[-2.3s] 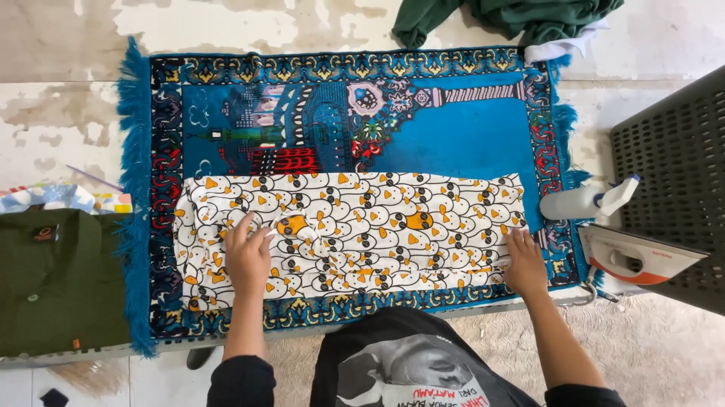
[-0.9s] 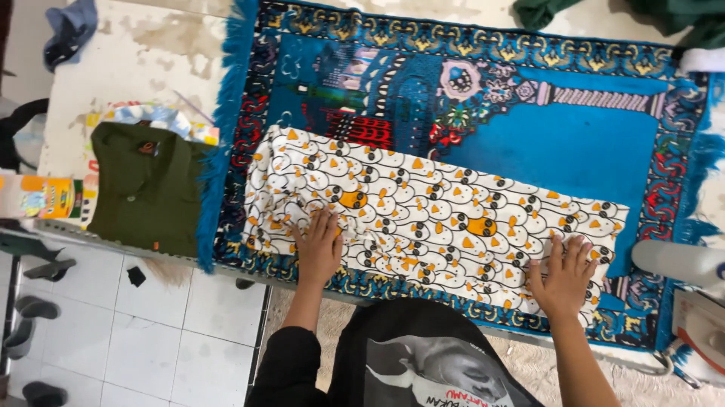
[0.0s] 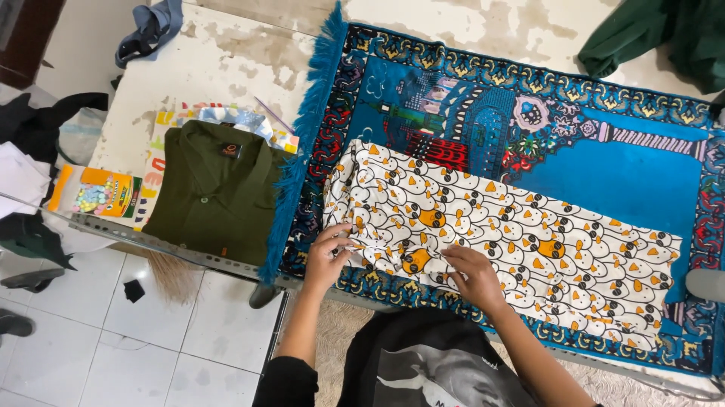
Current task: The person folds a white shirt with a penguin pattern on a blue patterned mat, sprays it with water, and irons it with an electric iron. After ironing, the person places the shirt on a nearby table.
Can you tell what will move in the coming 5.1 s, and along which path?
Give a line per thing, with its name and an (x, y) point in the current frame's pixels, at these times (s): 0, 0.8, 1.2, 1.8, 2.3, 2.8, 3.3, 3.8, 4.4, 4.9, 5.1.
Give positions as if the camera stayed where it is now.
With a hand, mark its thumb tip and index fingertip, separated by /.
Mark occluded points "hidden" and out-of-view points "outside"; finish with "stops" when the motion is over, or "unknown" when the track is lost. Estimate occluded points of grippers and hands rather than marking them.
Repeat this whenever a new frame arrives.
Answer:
white penguin-print shirt: (493, 240) (487, 235) (483, 239) (473, 239) (478, 241) (472, 228) (449, 223) (425, 219) (432, 221) (444, 229) (437, 228)
left hand: (353, 250)/(355, 246) (395, 225)/(392, 201) (455, 254)/(456, 238) (647, 242)/(646, 224) (638, 253)/(640, 242) (608, 212)/(623, 201) (455, 200)/(459, 189) (465, 221)/(488, 209) (469, 250)/(465, 240) (471, 186)/(478, 173) (474, 183)/(468, 183)
right hand: (446, 271)/(442, 261) (478, 245)/(490, 229) (613, 329)/(649, 333) (631, 319)/(644, 329) (652, 331)/(662, 331) (600, 307)/(626, 288) (463, 285)/(469, 266) (518, 281)/(538, 263) (512, 285)/(530, 267) (557, 206)/(562, 196) (551, 202)/(555, 201)

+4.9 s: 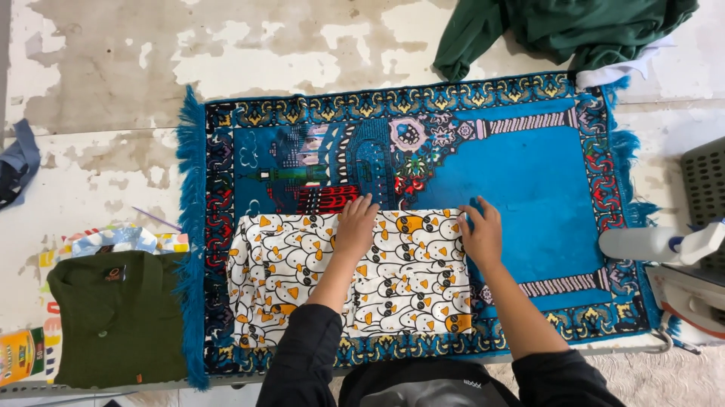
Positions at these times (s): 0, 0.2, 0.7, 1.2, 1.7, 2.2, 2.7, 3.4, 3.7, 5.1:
white penguin-print shirt: (360, 275) (356, 273) (354, 269) (349, 268) (344, 274) (343, 267) (360, 271) (397, 296) (381, 292) (387, 292)
left hand: (373, 223)/(376, 208) (376, 219)/(371, 220) (361, 218)/(355, 214) (378, 295)/(369, 289) (378, 286)/(380, 269) (383, 290)/(377, 265) (398, 296)/(394, 269) (402, 286)/(419, 260) (351, 270)/(341, 260) (346, 286)/(339, 272)
right hand: (459, 216)/(461, 205) (458, 210)/(461, 208) (453, 229)/(456, 215) (432, 330)/(436, 296) (451, 312)/(451, 288) (455, 263)/(469, 273) (473, 272)/(474, 274) (435, 292)/(447, 287) (343, 341)/(346, 315) (433, 251)/(440, 231)

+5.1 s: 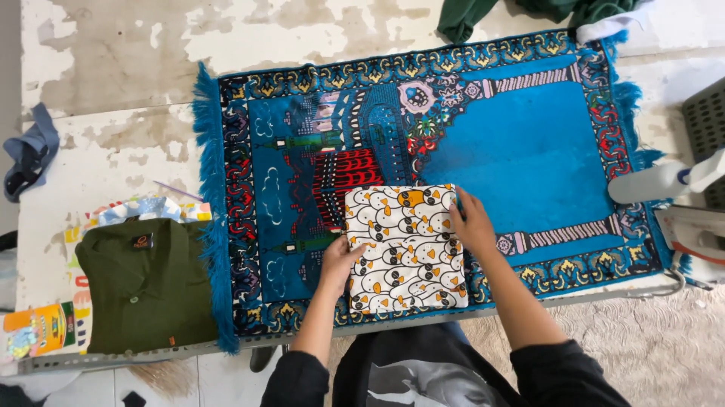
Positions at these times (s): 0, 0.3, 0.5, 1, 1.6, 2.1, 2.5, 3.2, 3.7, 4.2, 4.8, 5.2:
white penguin-print shirt: (406, 249) (403, 244) (403, 244) (404, 254) (450, 242) (421, 249) (413, 248) (406, 235) (406, 240) (417, 240) stops
left hand: (365, 245)/(356, 234) (369, 278)/(351, 265) (377, 285)/(362, 272) (380, 284)/(370, 269) (550, 298)/(548, 292) (449, 295)/(452, 294) (374, 299)/(372, 296) (392, 306)/(377, 280) (397, 295)/(380, 268) (404, 230)/(389, 206) (368, 279)/(353, 269) (383, 285)/(377, 284)
right hand: (449, 206)/(454, 187) (443, 187)/(446, 180) (443, 182)/(447, 177) (360, 206)/(348, 214) (582, 166)/(558, 178) (436, 182)/(426, 191) (373, 191)/(369, 188) (429, 254)/(439, 223) (435, 267)/(463, 231) (440, 207)/(460, 182) (463, 270)/(481, 241) (451, 259)/(462, 259)

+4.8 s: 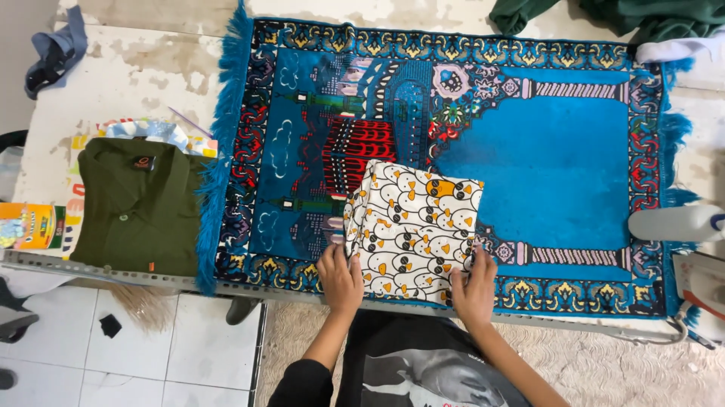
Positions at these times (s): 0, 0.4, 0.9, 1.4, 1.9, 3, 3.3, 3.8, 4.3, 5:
white penguin-print shirt: (413, 232) (412, 234) (419, 225) (445, 149) (431, 198) stops
white spray bottle: (677, 223) (677, 223) (677, 223) (677, 223) (677, 223) (613, 243) (543, 282) (481, 323) (466, 329) (477, 314)
left hand: (356, 258)/(343, 245) (369, 267)/(363, 265) (388, 248)/(378, 240) (392, 198)/(377, 169) (386, 256)/(359, 236) (361, 293)/(359, 266) (350, 271)/(336, 244) stops
right hand: (454, 270)/(479, 245) (443, 257)/(456, 261) (465, 231)/(480, 215) (512, 169)/(535, 132) (456, 260)/(478, 227) (631, 227)/(663, 225) (553, 272)/(578, 259) (471, 323)/(467, 299) (455, 332)/(453, 315) (467, 302)/(470, 289)

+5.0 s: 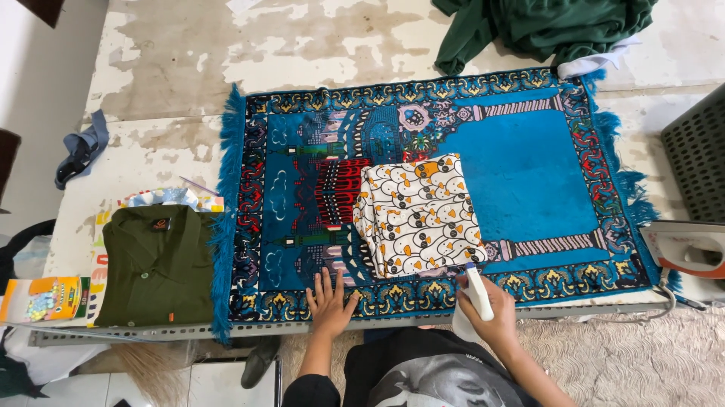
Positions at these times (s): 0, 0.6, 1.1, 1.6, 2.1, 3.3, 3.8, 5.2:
white spray bottle: (472, 308) (483, 310) (488, 294) (472, 315) (562, 280) (567, 225) stops
white and orange electric iron: (689, 249) (689, 249) (689, 249) (689, 249) (689, 249) (697, 247) (498, 311) (403, 267)
left hand: (357, 294)/(339, 270) (357, 295)/(339, 270) (358, 295)/(340, 270) (358, 296)/(340, 270) (358, 297)/(340, 270) (356, 296)/(336, 271) (357, 296)/(339, 272) (365, 308)/(340, 272)
right hand: (458, 293)/(459, 282) (464, 314)/(465, 302) (479, 275)/(482, 271) (454, 319)/(456, 315) (557, 266)/(586, 251) (697, 256)/(715, 262) (511, 308)/(515, 299) (410, 261)/(422, 250)

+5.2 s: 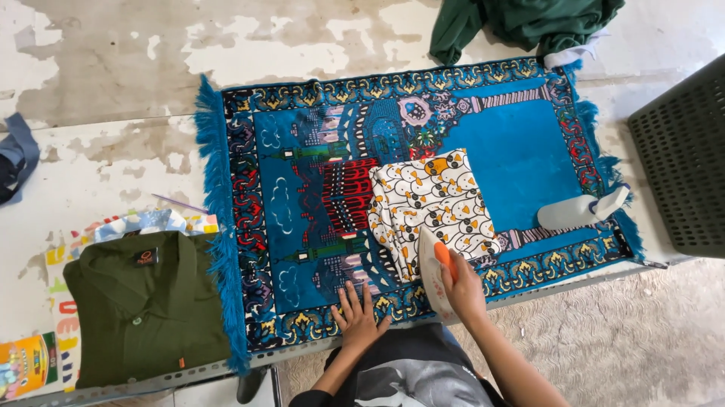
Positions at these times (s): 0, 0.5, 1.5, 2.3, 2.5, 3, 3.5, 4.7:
white and orange electric iron: (437, 271) (449, 228) (468, 237) (428, 281) (471, 258) (500, 250) (524, 266) (544, 275)
left hand: (392, 314)/(365, 283) (391, 318)/(364, 284) (393, 317)/(364, 283) (392, 318)/(361, 286) (392, 316)/(361, 285) (392, 317)/(360, 286) (373, 304)/(359, 295) (418, 262)/(414, 269)
right hand: (444, 265)/(450, 251) (452, 216)/(462, 206) (473, 225)/(479, 217) (427, 280)/(426, 268) (478, 253)/(483, 244) (504, 240)/(512, 233) (524, 258)/(528, 253) (542, 280)/(558, 265)

